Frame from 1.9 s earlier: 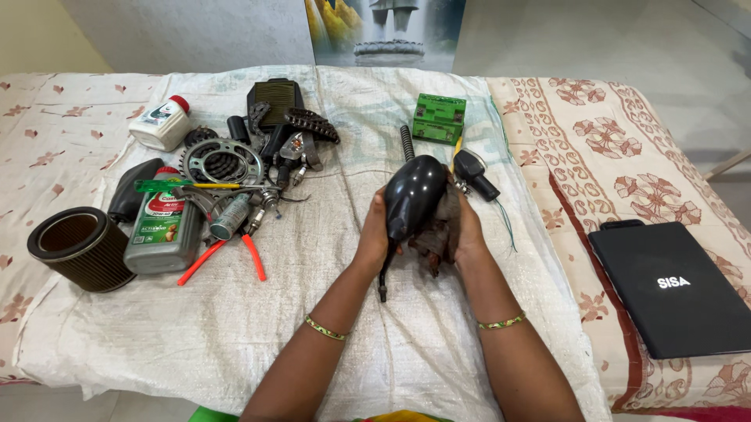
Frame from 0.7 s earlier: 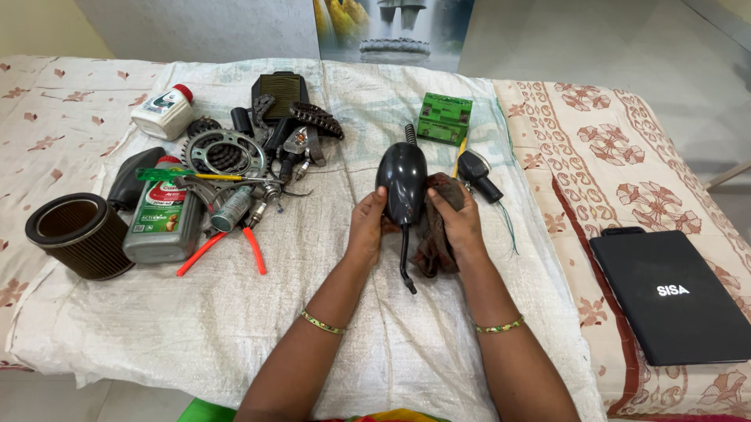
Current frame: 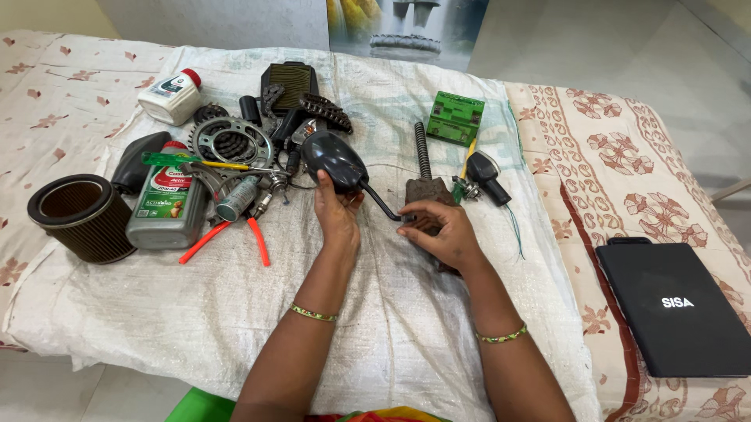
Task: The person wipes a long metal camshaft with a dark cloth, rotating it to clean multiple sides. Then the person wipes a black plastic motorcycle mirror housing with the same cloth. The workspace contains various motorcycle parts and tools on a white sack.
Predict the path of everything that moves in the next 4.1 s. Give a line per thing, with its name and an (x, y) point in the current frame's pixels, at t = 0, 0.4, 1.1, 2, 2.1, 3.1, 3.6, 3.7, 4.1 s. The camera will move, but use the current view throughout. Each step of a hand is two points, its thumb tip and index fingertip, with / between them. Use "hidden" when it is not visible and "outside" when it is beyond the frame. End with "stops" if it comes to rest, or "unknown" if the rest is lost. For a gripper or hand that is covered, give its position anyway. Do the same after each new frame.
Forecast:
black motorcycle mirror with stem: (337, 163) (336, 162) (346, 160) (358, 157) (356, 159) (355, 167) (365, 162) (364, 161) (352, 161)
left hand: (322, 172)/(336, 176) (324, 172)/(337, 173) (331, 173)/(346, 173) (334, 174)/(356, 169) (337, 171)/(356, 169) (329, 171)/(353, 177) (349, 174)/(363, 170) (346, 173)/(361, 169) (334, 169)/(350, 171)
right hand: (401, 231)/(401, 215) (411, 213)/(411, 204) (407, 219)/(404, 214) (405, 206)/(389, 220) (401, 208)/(392, 211) (387, 222)/(389, 193) (426, 204)/(409, 215) (425, 199)/(410, 206) (391, 218)/(399, 209)

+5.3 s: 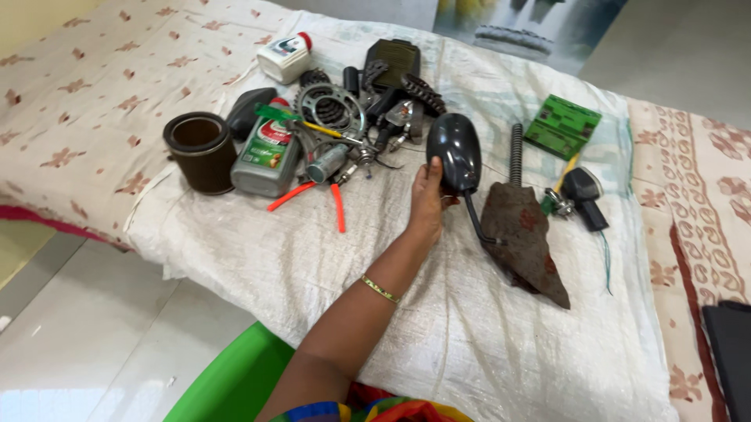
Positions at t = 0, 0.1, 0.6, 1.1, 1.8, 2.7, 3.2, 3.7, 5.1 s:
black motorcycle mirror with stem: (456, 156) (456, 156) (456, 156) (459, 159) (463, 163) (497, 212) (516, 229) (558, 237) (551, 221)
dark brown cloth: (522, 239) (522, 239) (522, 239) (522, 239) (522, 239) (498, 195) (508, 206) (580, 208) (572, 213)
left hand: (435, 158)/(447, 165) (435, 159)/(447, 166) (437, 160)/(448, 169) (439, 161)/(450, 168) (443, 162)/(453, 174) (493, 196)/(502, 189) (518, 221)/(518, 221) (532, 225)/(543, 227) (526, 216)/(530, 212)
right hand: (478, 352)/(456, 337) (473, 355)/(452, 339) (457, 336)/(444, 320) (464, 335)/(454, 317) (565, 216)/(574, 191) (502, 222)/(524, 188) (530, 217)/(534, 205) (621, 215)/(588, 204) (597, 212)/(571, 195)

